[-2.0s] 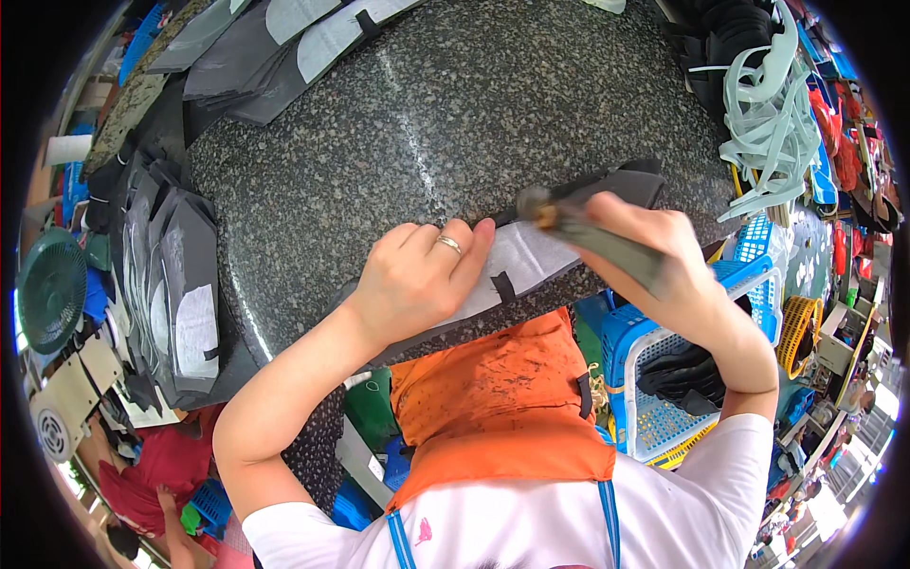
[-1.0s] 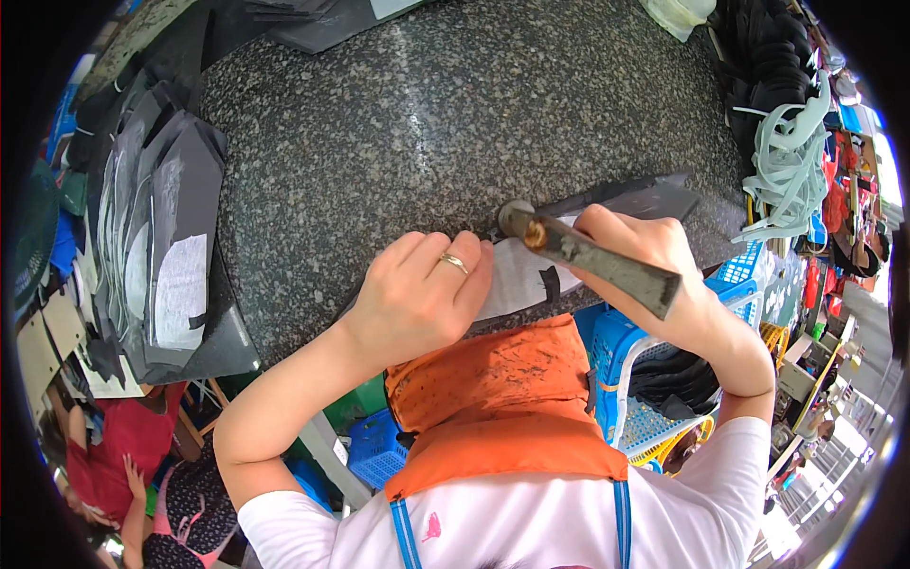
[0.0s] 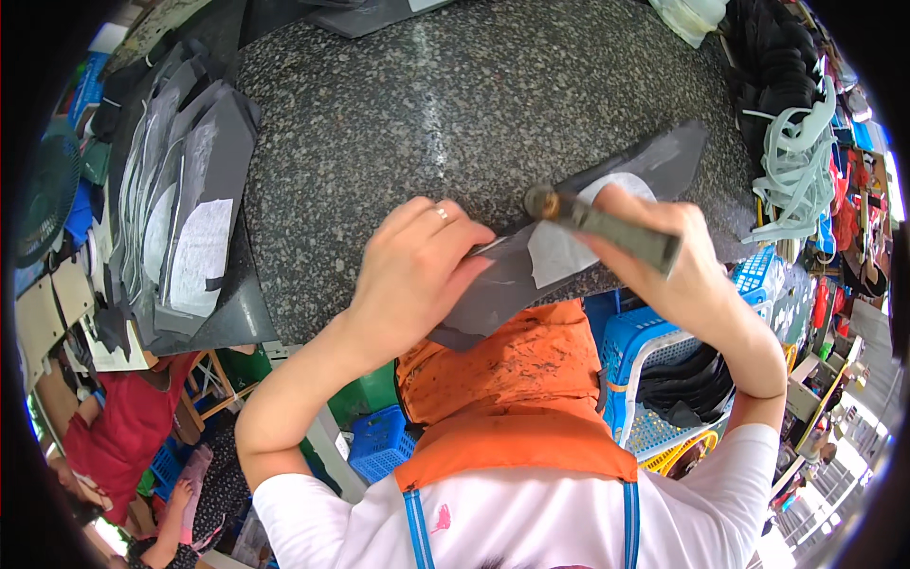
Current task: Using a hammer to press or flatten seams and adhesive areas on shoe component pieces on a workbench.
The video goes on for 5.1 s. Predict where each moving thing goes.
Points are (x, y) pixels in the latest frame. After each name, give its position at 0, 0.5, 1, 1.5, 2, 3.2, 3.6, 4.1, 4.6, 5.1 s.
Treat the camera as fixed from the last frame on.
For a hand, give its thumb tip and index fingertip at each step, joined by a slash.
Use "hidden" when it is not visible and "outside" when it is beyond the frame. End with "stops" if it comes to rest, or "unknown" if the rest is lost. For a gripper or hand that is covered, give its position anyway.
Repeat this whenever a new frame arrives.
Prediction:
metal hammer with wooden handle: (597, 228) (555, 263) (525, 279) (604, 190) (724, 195) (511, 214) (602, 189) (668, 242) (648, 229) (632, 226)
grey shoe piece with white patch: (580, 236) (580, 235) (576, 235) (563, 262) outside hidden hidden hidden hidden hidden
grey shoe piece with white patch: (203, 238) (203, 238) (203, 238) (203, 238) (203, 238) (321, 329) (380, 287) (502, 245) (500, 246) (529, 268)
left hand: (477, 254)/(480, 240) (448, 282)/(452, 263) (433, 286)/(432, 277) (505, 293)/(481, 243) unknown
right hand: (586, 240)/(609, 227) (551, 271)/(573, 253) (534, 271)/(553, 259) (589, 210)/(593, 197) (690, 213)/(665, 239) (484, 245)/(493, 219) (570, 231)/(587, 215) (674, 260)/(681, 238) (654, 232)/(669, 223) (637, 234)/(650, 223)

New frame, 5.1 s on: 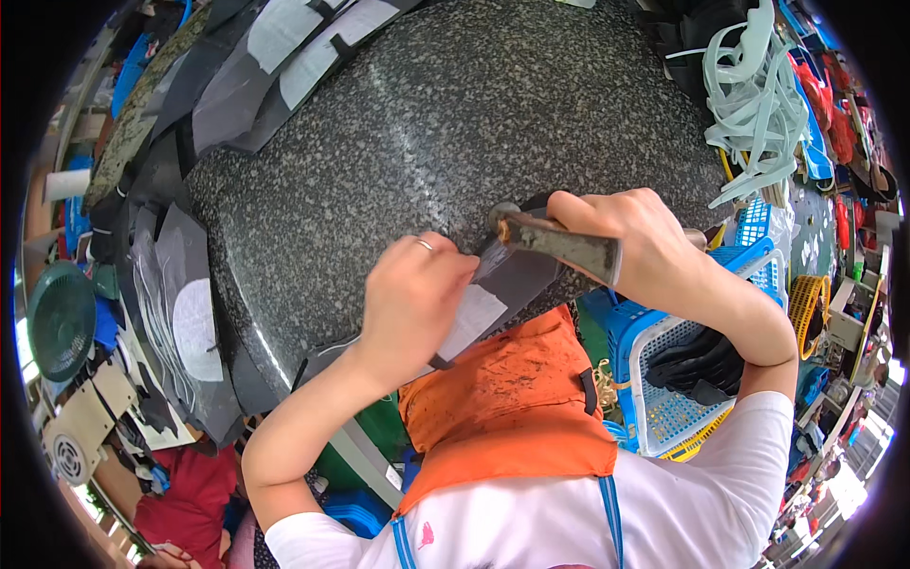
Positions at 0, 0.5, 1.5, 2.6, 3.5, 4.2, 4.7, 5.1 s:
metal hammer with wooden handle: (555, 242) (594, 224) (588, 248) (485, 332) (431, 363) (403, 329) (663, 161) (674, 172)
grey shoe piece with white patch: (452, 316) (482, 288) (505, 274) (482, 295) (460, 306) (469, 284) (179, 8) (187, 48)
grey shoe piece with white patch: (193, 316) (193, 316) (193, 316) (193, 316) (193, 316) (193, 316) (193, 316) (210, 324)
left hand: (462, 283)/(466, 261) (497, 235)/(481, 229) (468, 269)/(484, 240) (414, 323)/(414, 315) (387, 365)/(378, 356) (401, 385)/(371, 358) (259, 33)/outside (219, 301)/(170, 297)
right hand: (564, 248)/(574, 233) (588, 228)/(606, 213) (574, 245)/(585, 224) (489, 312)/(489, 295) (409, 356)/(446, 337) (415, 324)/(394, 300) (592, 173)/(612, 137) (599, 183)/(593, 154)

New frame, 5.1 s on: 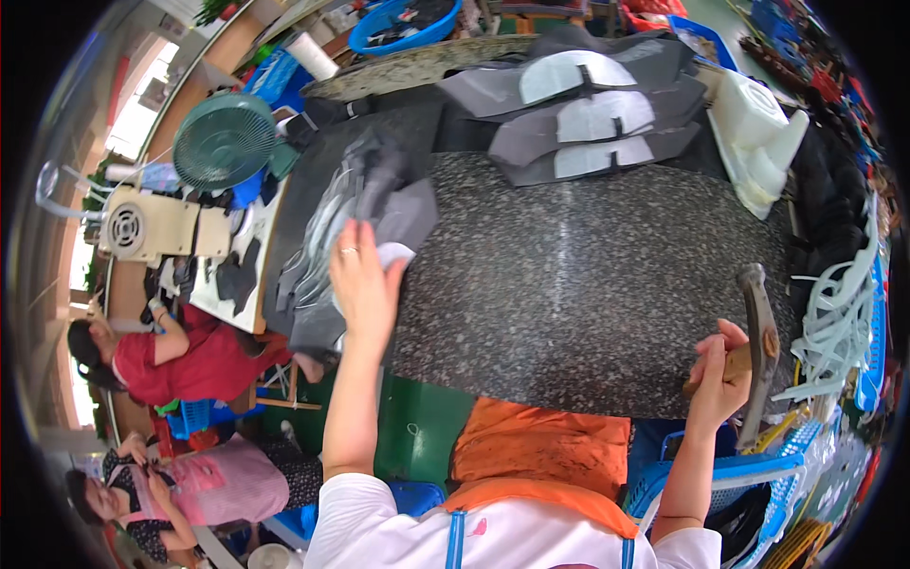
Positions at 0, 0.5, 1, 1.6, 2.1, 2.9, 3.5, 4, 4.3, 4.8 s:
metal hammer with wooden handle: (758, 353) (545, 336) (635, 361) (675, 380) (647, 394) (689, 387) (683, 380) (650, 384) (619, 393) (577, 394)
grey shoe piece with white patch: (378, 267) (453, 369) (516, 408) (565, 392) (567, 393) (618, 377) (629, 377) (617, 375) (600, 376) (584, 381)
left hand: (396, 258)/(363, 221) (484, 351)/(472, 350) (560, 395)/(566, 371) (603, 369)/(615, 356) (579, 382)/(592, 373) (615, 363)/(628, 349) (604, 363)/(621, 353) (584, 358)/(595, 348) (560, 364)/(568, 356) (516, 382)/(526, 373)
right hand: (711, 342)/(716, 322) (541, 348)/(555, 329) (600, 390)/(620, 377) (674, 399)/(687, 383) (652, 394)/(674, 387) (693, 390)/(708, 380) (687, 389)/(695, 376) (650, 381)/(673, 379) (632, 390)/(647, 380) (598, 395)/(610, 386)

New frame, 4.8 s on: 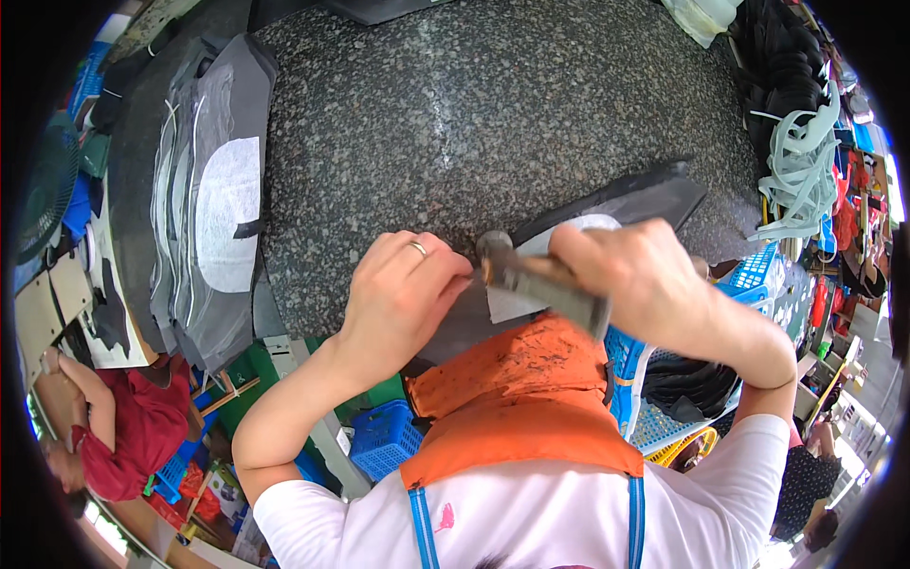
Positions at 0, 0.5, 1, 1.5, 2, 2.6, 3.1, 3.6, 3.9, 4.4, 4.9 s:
metal hammer with wooden handle: (540, 282) (613, 224) (580, 257) (546, 287) (701, 179) (731, 191) (423, 252) (437, 374) (572, 263) (651, 235) (632, 230)
grey shoe piece with white patch: (547, 263) (594, 237) (597, 237) (581, 243) (605, 229) outside stops
grey shoe piece with white patch: (227, 211) (227, 211) (227, 211) (227, 211) (227, 211) (227, 211) (306, 300) (361, 349) (454, 301) (493, 270) (486, 271)
left hand: (450, 286)/(461, 273) (491, 260)/(504, 243) (465, 275)/(474, 253) (443, 287)/(445, 272) (540, 306)/(548, 210) (375, 61)/outside (360, 263)/(346, 236) (276, 236)/(272, 193) (531, 282)/(541, 246) (561, 226)/(569, 195) (548, 227)/(557, 216)
right hand: (567, 276)/(581, 261) (614, 252)/(627, 236) (590, 270)/(603, 247) (550, 287)/(570, 269) (652, 189)/(661, 179) (686, 181)/(691, 171) (427, 245)/(430, 217) (472, 335)/(483, 312) (581, 269)/(597, 248) (661, 254)/(673, 243) (641, 246)/(662, 232)

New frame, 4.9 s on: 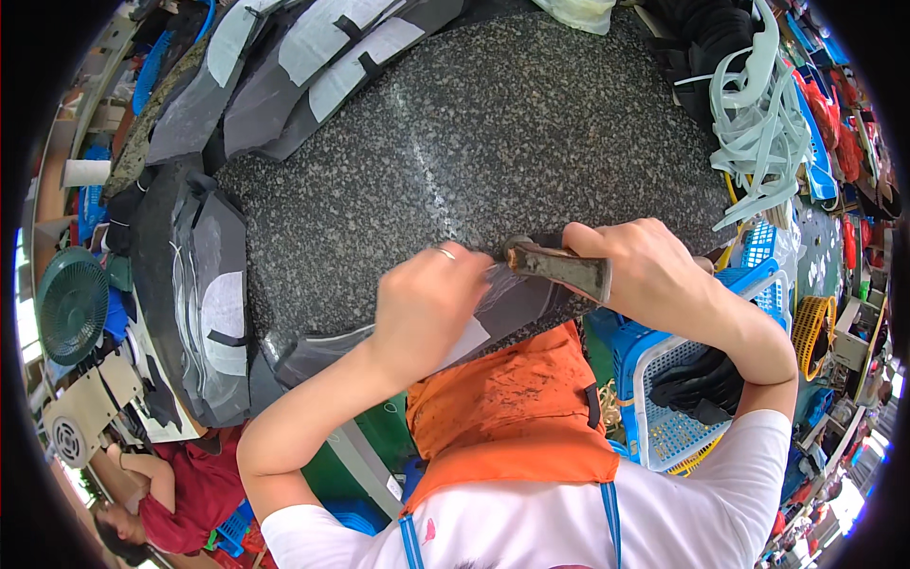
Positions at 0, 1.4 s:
metal hammer with wooden handle: (557, 267) (576, 282)
grey shoe piece with white patch: (434, 334) (509, 308)

